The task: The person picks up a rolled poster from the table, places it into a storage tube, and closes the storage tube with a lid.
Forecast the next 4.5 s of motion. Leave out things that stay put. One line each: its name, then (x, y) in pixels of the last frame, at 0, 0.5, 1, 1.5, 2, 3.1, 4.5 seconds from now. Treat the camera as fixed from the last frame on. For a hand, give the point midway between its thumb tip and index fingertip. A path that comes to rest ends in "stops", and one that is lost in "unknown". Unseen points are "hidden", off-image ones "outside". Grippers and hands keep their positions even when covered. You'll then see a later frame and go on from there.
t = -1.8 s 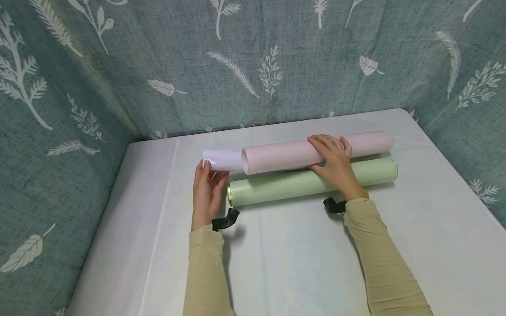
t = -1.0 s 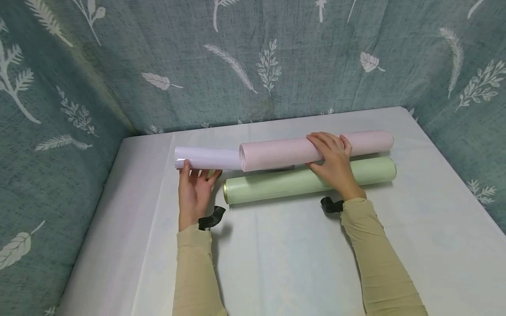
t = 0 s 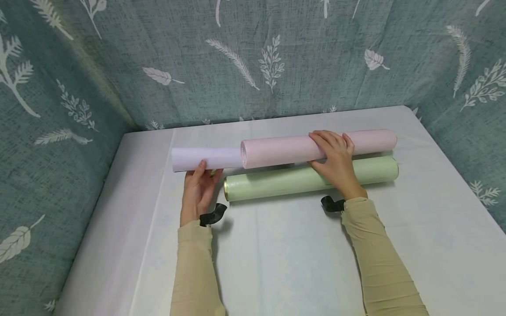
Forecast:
rolled white poster: (208, 159) (201, 160) (193, 161) (179, 163) (164, 165) (176, 160) (184, 150)
left hand: (197, 158) (183, 157) (178, 160) (155, 165) (129, 171) (146, 161) (164, 150)

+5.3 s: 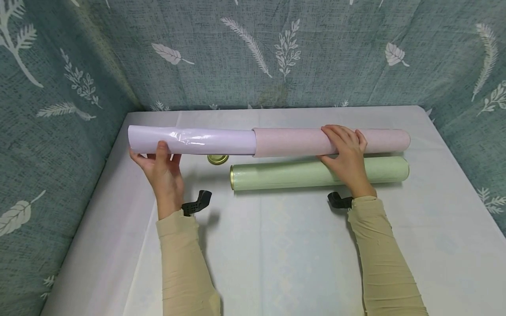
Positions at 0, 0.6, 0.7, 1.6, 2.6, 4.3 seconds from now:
rolled white poster: (193, 140) (199, 140) (201, 140) (213, 139) (228, 141) (240, 142)
left hand: (145, 139) (158, 137) (161, 137) (181, 140) (201, 147) (224, 154)

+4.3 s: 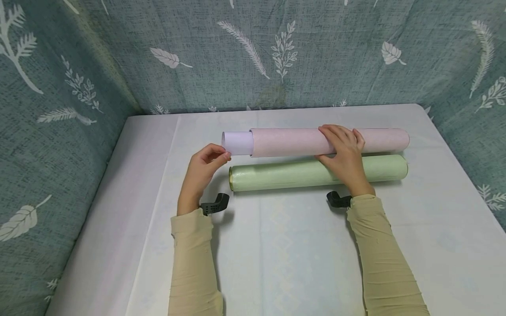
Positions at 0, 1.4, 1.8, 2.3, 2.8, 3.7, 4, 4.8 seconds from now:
rolled white poster: (238, 143) (249, 143) hidden hidden hidden hidden hidden hidden
left hand: (222, 155) (241, 156) (244, 157) (248, 161) (249, 158) (211, 151) (214, 159) (218, 167)

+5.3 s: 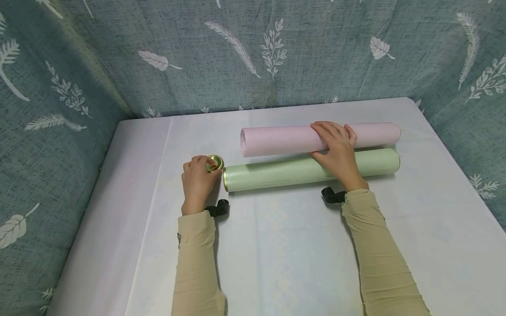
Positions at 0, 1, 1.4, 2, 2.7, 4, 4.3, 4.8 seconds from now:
gold metal lid: (214, 164) (210, 164) (211, 161) (211, 156) (214, 149) (240, 141) stops

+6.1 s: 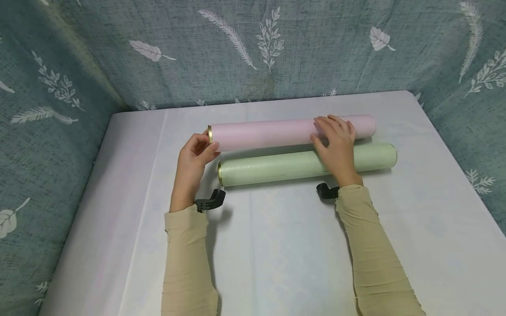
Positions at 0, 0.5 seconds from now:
pink storage tube: (293, 133) (283, 136)
gold metal lid: (210, 136) (200, 143)

